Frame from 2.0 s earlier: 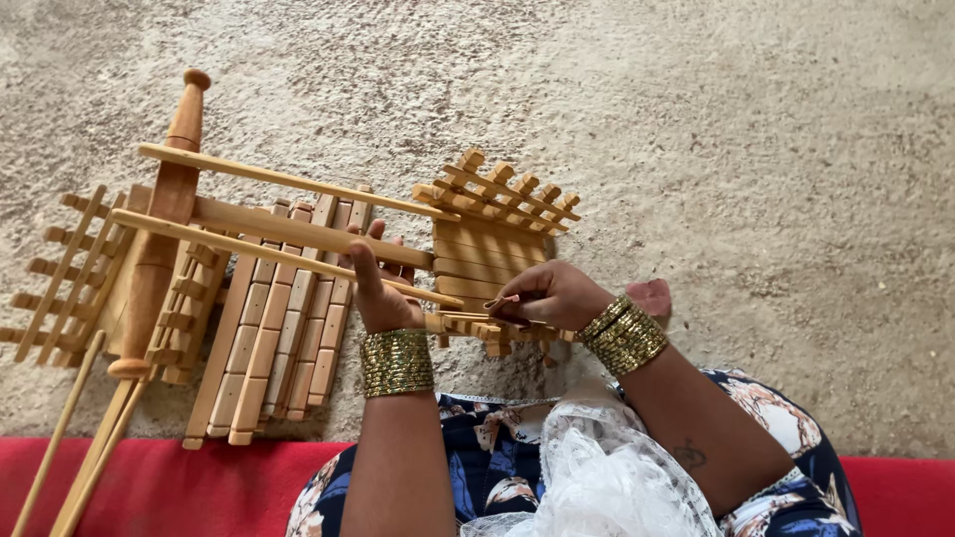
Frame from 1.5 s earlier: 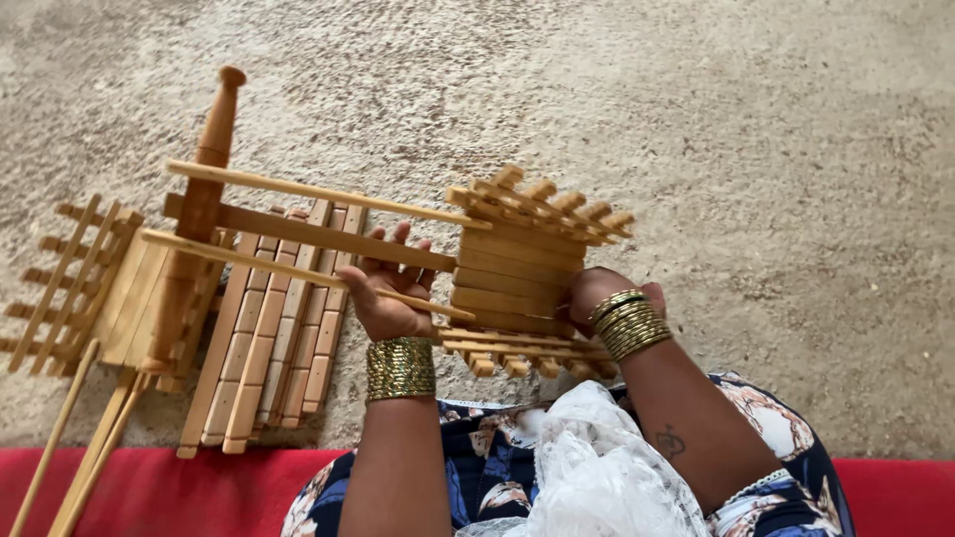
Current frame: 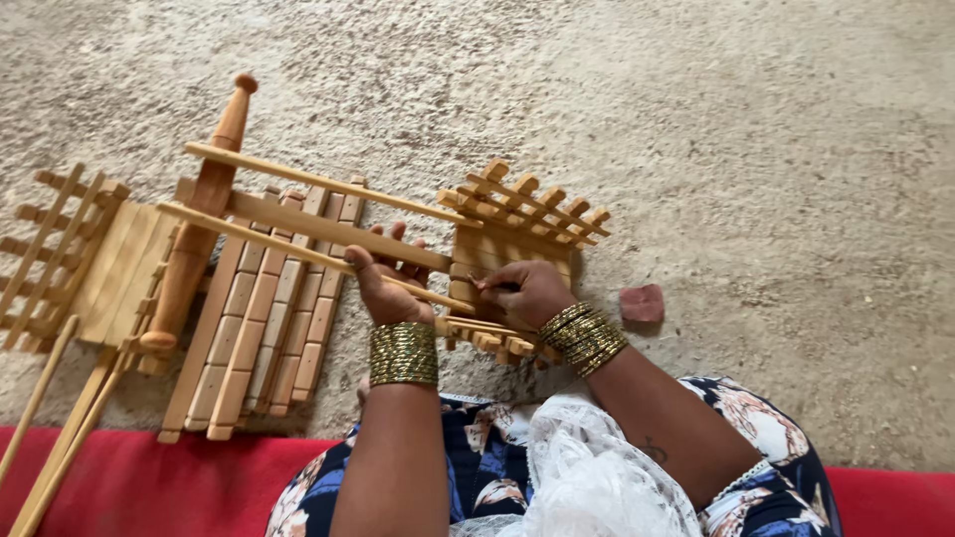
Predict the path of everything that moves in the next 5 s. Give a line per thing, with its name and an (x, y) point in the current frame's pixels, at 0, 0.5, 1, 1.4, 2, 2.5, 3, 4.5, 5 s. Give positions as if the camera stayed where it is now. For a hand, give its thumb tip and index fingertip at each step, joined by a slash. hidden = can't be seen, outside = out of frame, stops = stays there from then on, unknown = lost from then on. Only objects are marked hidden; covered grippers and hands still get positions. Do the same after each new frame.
small tan-backed sandpaper piece: (479, 282) (545, 263) (550, 265) (531, 259) (499, 248) (487, 242) hidden hidden hidden
left hand: (342, 250)/(377, 232) (342, 250)/(374, 234) (350, 248)/(379, 233) (355, 246)/(381, 231) (353, 245)/(381, 230) (356, 246)/(381, 231) (354, 248)/(379, 234) (362, 243)/(383, 230) (368, 240)/(385, 228)
right hand: (492, 293)/(488, 285) (545, 271)/(554, 264) (544, 281)/(562, 264) (560, 268)/(566, 254) (499, 256)/(491, 249) (485, 250)/(481, 243) (537, 261)/(537, 251) (516, 269)/(516, 276) (463, 253)/(451, 253)

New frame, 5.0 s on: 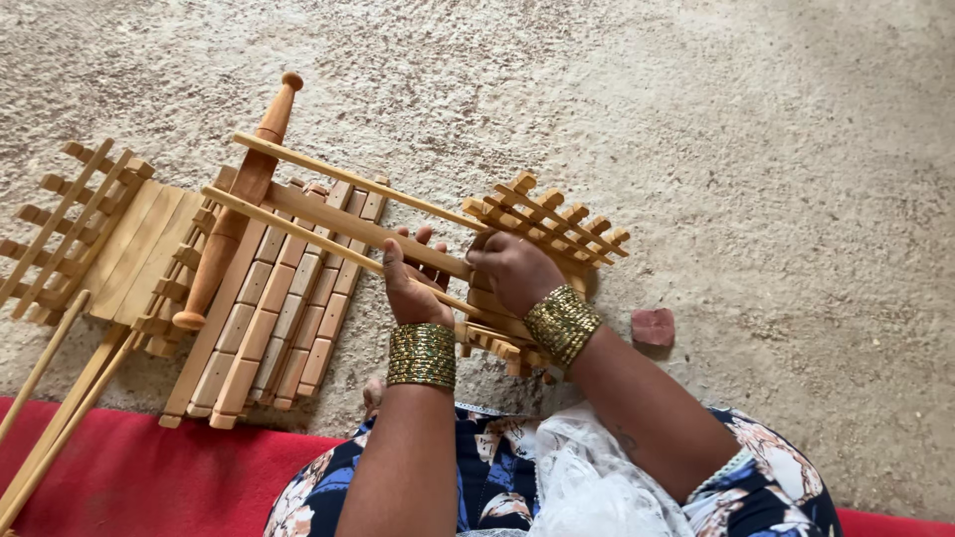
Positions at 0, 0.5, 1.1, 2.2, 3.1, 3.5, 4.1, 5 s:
small tan-backed sandpaper piece: hidden (513, 266) hidden hidden (560, 287) (558, 282) (578, 288) hidden
right hand: (476, 261)/(464, 260) (519, 276)/(505, 268) (574, 317)/(562, 300) (531, 308)/(521, 292) (553, 302)/(560, 280) (561, 298)/(552, 284) (582, 306)/(578, 290) (524, 308)/(509, 289)

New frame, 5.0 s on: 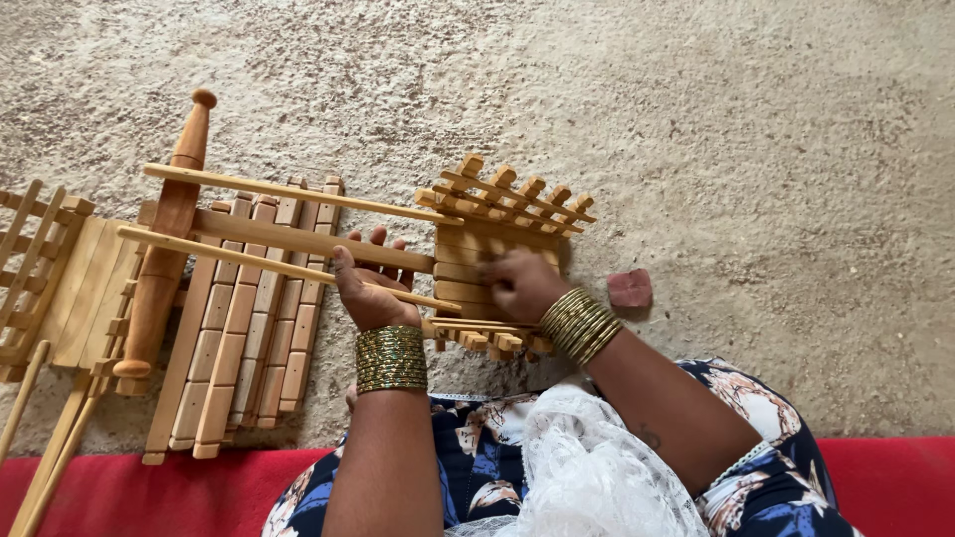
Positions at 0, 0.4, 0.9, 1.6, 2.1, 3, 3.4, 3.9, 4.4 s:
small tan-backed sandpaper piece: hidden hidden (556, 191) (591, 211) hidden hidden hidden hidden hidden
right hand: (506, 288)/(489, 271) (568, 240)/(562, 227) (545, 219)/(536, 206) (593, 212)/(591, 191) (589, 205)/(582, 200) (545, 269)/(554, 266) (550, 262)/(559, 254) (519, 272)/(522, 251) (546, 278)/(539, 264)

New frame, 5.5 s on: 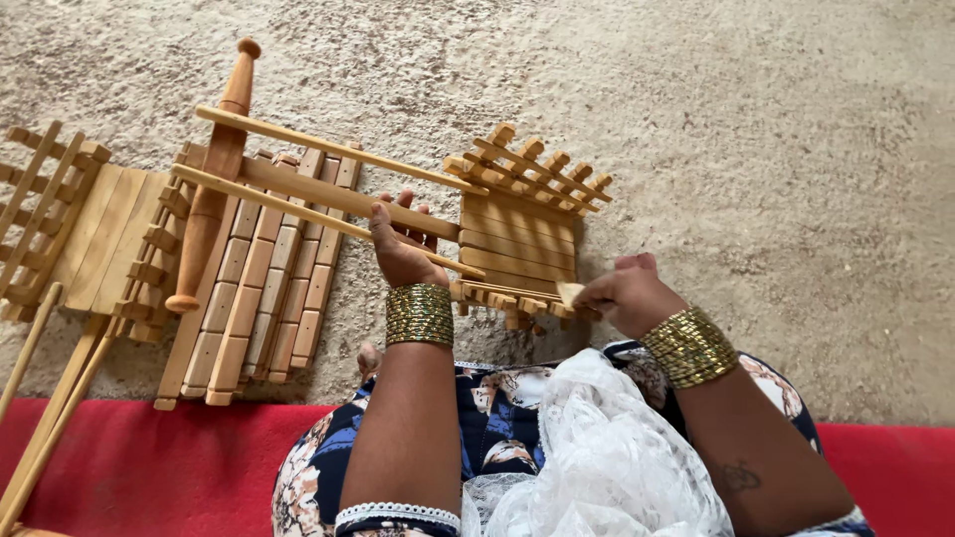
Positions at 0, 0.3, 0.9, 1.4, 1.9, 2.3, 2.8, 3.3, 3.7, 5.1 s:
wooden toy bullock cart: (449, 231) (445, 232) (432, 232) (429, 233) (430, 232) (425, 236) (426, 236) (435, 235) (441, 234) (449, 232)
small tan-backed sandpaper piece: (570, 294) (560, 289) (549, 288) (556, 311) (558, 283) (557, 299) (543, 295) (528, 292) (518, 289) (495, 299)
left hand: (376, 205)/(386, 197) (365, 204)/(377, 197) (345, 207)/(362, 199) (342, 208)/(359, 202) (344, 211)/(360, 204) (333, 213)/(352, 205) (333, 215)/(351, 206) (350, 212)/(366, 205) (359, 210)/(372, 203) (373, 208)/(385, 196)
right hand: (589, 312)/(574, 304) (573, 301)/(554, 298) (569, 306)/(554, 309) (569, 322)/(552, 311) (567, 297)/(557, 287) (597, 312)/(565, 305) (551, 309)/(519, 300) (548, 310)/(508, 298) (557, 310)/(520, 305) (510, 324)/(489, 310)

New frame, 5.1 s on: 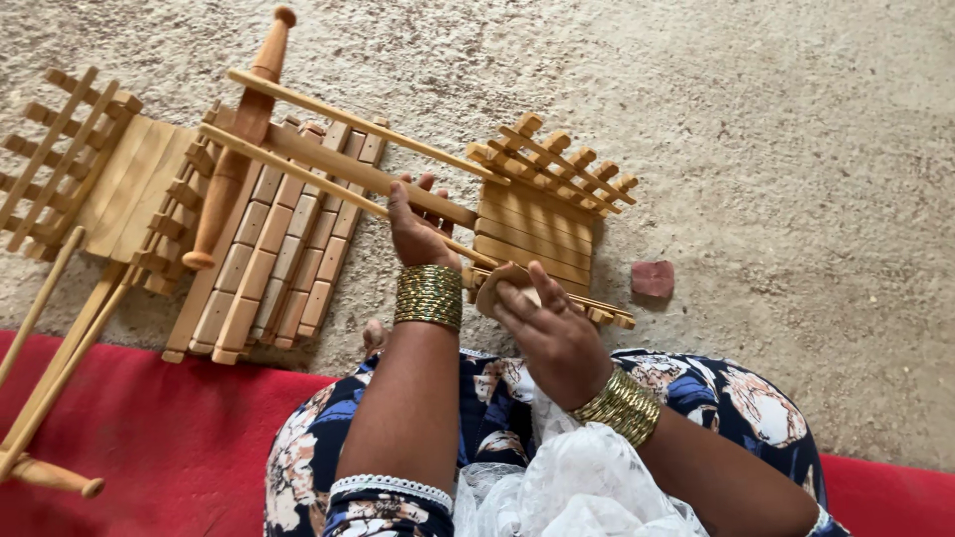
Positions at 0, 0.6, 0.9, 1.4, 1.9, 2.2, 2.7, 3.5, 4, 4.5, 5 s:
wooden toy bullock cart: (466, 218) (469, 228) (461, 235) (444, 242) (442, 244) (439, 239) (437, 240) (438, 239) (454, 234) (467, 223) (498, 213)
small tan-backed sandpaper piece: (504, 289) (552, 296) hidden hidden hidden hidden (578, 241) (628, 233) (667, 251) (590, 237) (506, 223)
left hand: (392, 186)/(406, 175) (385, 196)/(406, 192) (360, 210)/(382, 210) (339, 232)/(366, 238) (341, 229)/(366, 238) (361, 212)/(376, 222) (378, 211)/(387, 216) (382, 206)/(383, 232) (377, 213)/(390, 215) (386, 201)/(408, 190) (417, 195)/(421, 169)
right hand: (517, 316)/(497, 300) (550, 317)/(541, 313) (553, 295)/(551, 282) (546, 279)/(548, 278) (583, 283)/(571, 265) (627, 248)/(619, 233) (576, 257)/(575, 247) (629, 237)/(633, 224) (665, 240)/(657, 231) (557, 272)/(542, 262) (506, 256)/(500, 232)

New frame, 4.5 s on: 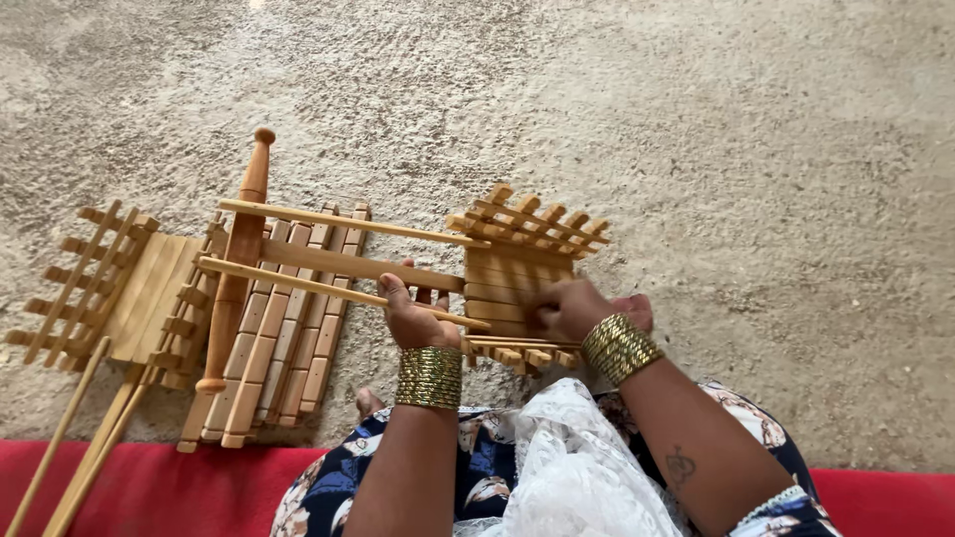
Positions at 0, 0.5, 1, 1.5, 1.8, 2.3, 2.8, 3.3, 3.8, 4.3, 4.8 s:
wooden toy bullock cart: (455, 283) (479, 271) (474, 269) (475, 271) (475, 272) (470, 275) (475, 274) (470, 276) stops
small tan-backed sandpaper piece: (569, 281) (487, 279) (483, 277) (505, 271) (565, 259) (542, 253) (622, 190) (593, 228) (552, 241) hidden hidden
left hand: (378, 274)/(398, 261) (401, 266)/(404, 242) (399, 264)/(402, 241) (407, 260)/(407, 242) (408, 257)/(408, 242) (401, 259)/(401, 246) (410, 258)/(409, 245) (403, 260)/(403, 248) stops
right hand: (549, 317)/(534, 309) (491, 309)/(482, 288) (486, 312)/(481, 299) (518, 293)/(503, 276) (575, 277)/(563, 257) (548, 274)/(538, 261) (612, 209)/(609, 192) (588, 227)/(592, 202) (548, 253)/(546, 243) (578, 279)/(578, 265) (572, 274)/(568, 262)

